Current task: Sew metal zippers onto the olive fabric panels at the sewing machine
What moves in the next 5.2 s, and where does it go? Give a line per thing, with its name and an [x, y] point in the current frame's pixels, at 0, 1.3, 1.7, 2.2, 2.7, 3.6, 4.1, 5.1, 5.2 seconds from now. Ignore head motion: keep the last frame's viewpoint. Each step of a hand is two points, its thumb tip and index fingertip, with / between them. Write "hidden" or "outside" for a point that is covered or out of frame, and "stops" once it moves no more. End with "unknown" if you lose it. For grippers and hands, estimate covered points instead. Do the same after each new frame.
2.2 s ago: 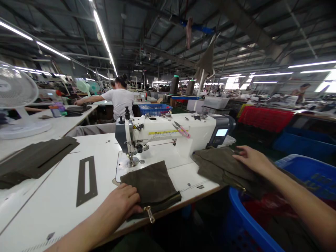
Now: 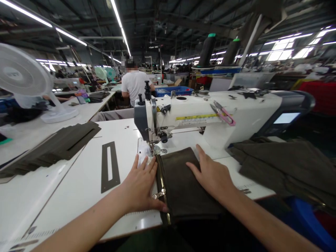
olive fabric panel with metal zipper: [186, 185] [184, 187] [183, 188] [183, 187] [181, 185] [179, 176] [178, 175] [178, 170] [178, 168]
slotted olive fabric strip: [110, 165] [110, 165] [119, 193] [129, 189] [160, 192] [160, 184] [158, 183] [158, 177] [158, 174]
left hand: [169, 214]/[159, 163] [151, 213]/[153, 196] outside/[130, 196] [123, 194]/[130, 179] [145, 175]/[154, 170] [149, 174]/[154, 171] [150, 175]/[153, 171] [153, 163]/[158, 160] [154, 161]/[158, 157]
right hand: [191, 161]/[197, 148] [167, 175]/[159, 163] [166, 176]/[156, 165] [165, 175]/[157, 164] [163, 177]/[153, 164] [161, 173]/[154, 158] unknown

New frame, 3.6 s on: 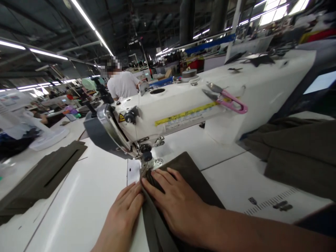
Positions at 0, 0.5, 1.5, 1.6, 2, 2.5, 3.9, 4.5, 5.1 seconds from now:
olive fabric panel with metal zipper: [181, 200] [180, 195] [178, 191] [177, 187] stops
slotted olive fabric strip: [155, 220] [154, 216] [154, 208] [154, 203] [152, 199] stops
left hand: [141, 205]/[148, 197] [142, 207]/[147, 198] [144, 187]/[151, 180] [145, 183]/[150, 176] [143, 181]/[150, 175] [141, 184]/[149, 178] [143, 181]/[149, 175] stops

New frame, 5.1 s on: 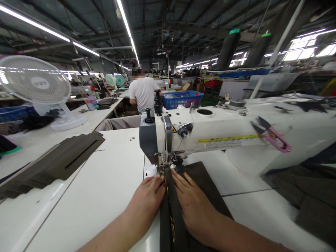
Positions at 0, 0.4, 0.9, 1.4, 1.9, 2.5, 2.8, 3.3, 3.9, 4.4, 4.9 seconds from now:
olive fabric panel with metal zipper: [197, 203] [196, 199] [199, 208] [200, 202] [194, 183] [190, 174] [188, 174] [189, 176] [189, 177] [192, 174] [192, 174]
slotted olive fabric strip: [171, 212] [172, 207] [168, 204] [170, 200] [168, 186] [167, 176] [165, 183] [163, 179] [166, 176] [168, 176] [169, 173]
left hand: [165, 189]/[169, 186] [161, 184]/[167, 183] [158, 205]/[169, 197] [166, 203]/[168, 201] [163, 190]/[167, 188] [159, 186]/[165, 184] [157, 183]/[154, 190] [167, 201]/[171, 198] [164, 199]/[165, 202] [162, 199]/[168, 198] [164, 200]/[169, 198]
right hand: [174, 201]/[163, 183] [174, 196]/[164, 178] outside/[168, 250] [177, 244]/[167, 238] [173, 212]/[165, 210] [171, 196]/[167, 199] [170, 177]/[165, 178] [169, 172]/[166, 174] [172, 171]/[171, 172] [174, 169]/[173, 171] [174, 165]/[174, 166]

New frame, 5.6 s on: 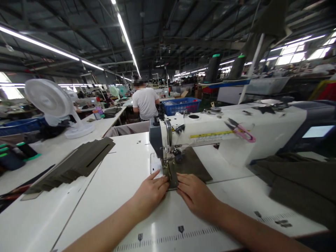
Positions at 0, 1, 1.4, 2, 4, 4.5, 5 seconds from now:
olive fabric panel with metal zipper: [189, 167] [187, 158] [186, 159] [186, 158] [188, 180] [194, 180] [197, 183]
slotted olive fabric strip: [171, 172] [170, 164] [167, 167] [167, 166] [191, 174] [188, 167] [188, 164]
left hand: [167, 188]/[172, 186] [166, 172]/[169, 172] [166, 173]/[168, 173] [164, 173]/[167, 172] [173, 197]/[180, 194] [205, 210]/[215, 202] [168, 178]/[172, 176]
right hand: [178, 188]/[171, 186] [176, 174]/[173, 178] [172, 170]/[167, 170] [172, 168]/[168, 171] unknown

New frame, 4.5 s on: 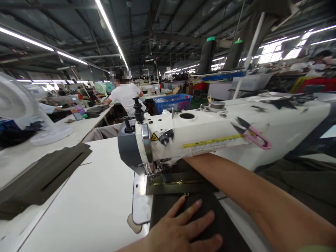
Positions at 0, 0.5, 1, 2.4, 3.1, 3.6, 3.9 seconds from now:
olive fabric panel with metal zipper: [189, 203] [195, 211] [189, 209] [188, 208] [188, 204] outside outside
slotted olive fabric strip: [181, 183] [181, 181] [184, 181] [184, 176] [183, 174] [172, 246] [173, 241]
left hand: outside/[220, 240] [153, 208]/[160, 202] [143, 192]/[150, 190] [150, 192]/[153, 191] [148, 190]/[152, 190] [151, 238]/[164, 232] [149, 214]/[157, 209]

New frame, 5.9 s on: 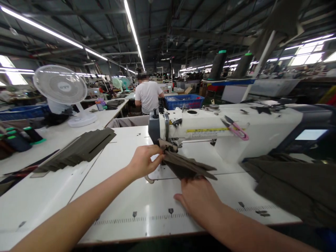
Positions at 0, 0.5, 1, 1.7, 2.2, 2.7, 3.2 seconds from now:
olive fabric panel with metal zipper: [186, 167] [183, 179] [184, 182] [182, 181] [186, 185] [187, 182] [184, 176]
slotted olive fabric strip: [184, 158] [166, 181] [166, 184] [166, 188] [166, 188] [170, 187] [168, 181]
left hand: [163, 155]/[163, 157] [158, 186]/[166, 184] [161, 177]/[166, 172] [158, 169]/[162, 167] [162, 170]/[168, 168] [163, 169]/[167, 167] [161, 174]/[167, 172]
right hand: [170, 195]/[178, 185] [180, 162]/[176, 153] [189, 148]/[186, 153] [171, 163]/[168, 160] [167, 169]/[164, 161] [169, 167]/[164, 161] [171, 167]/[170, 169]

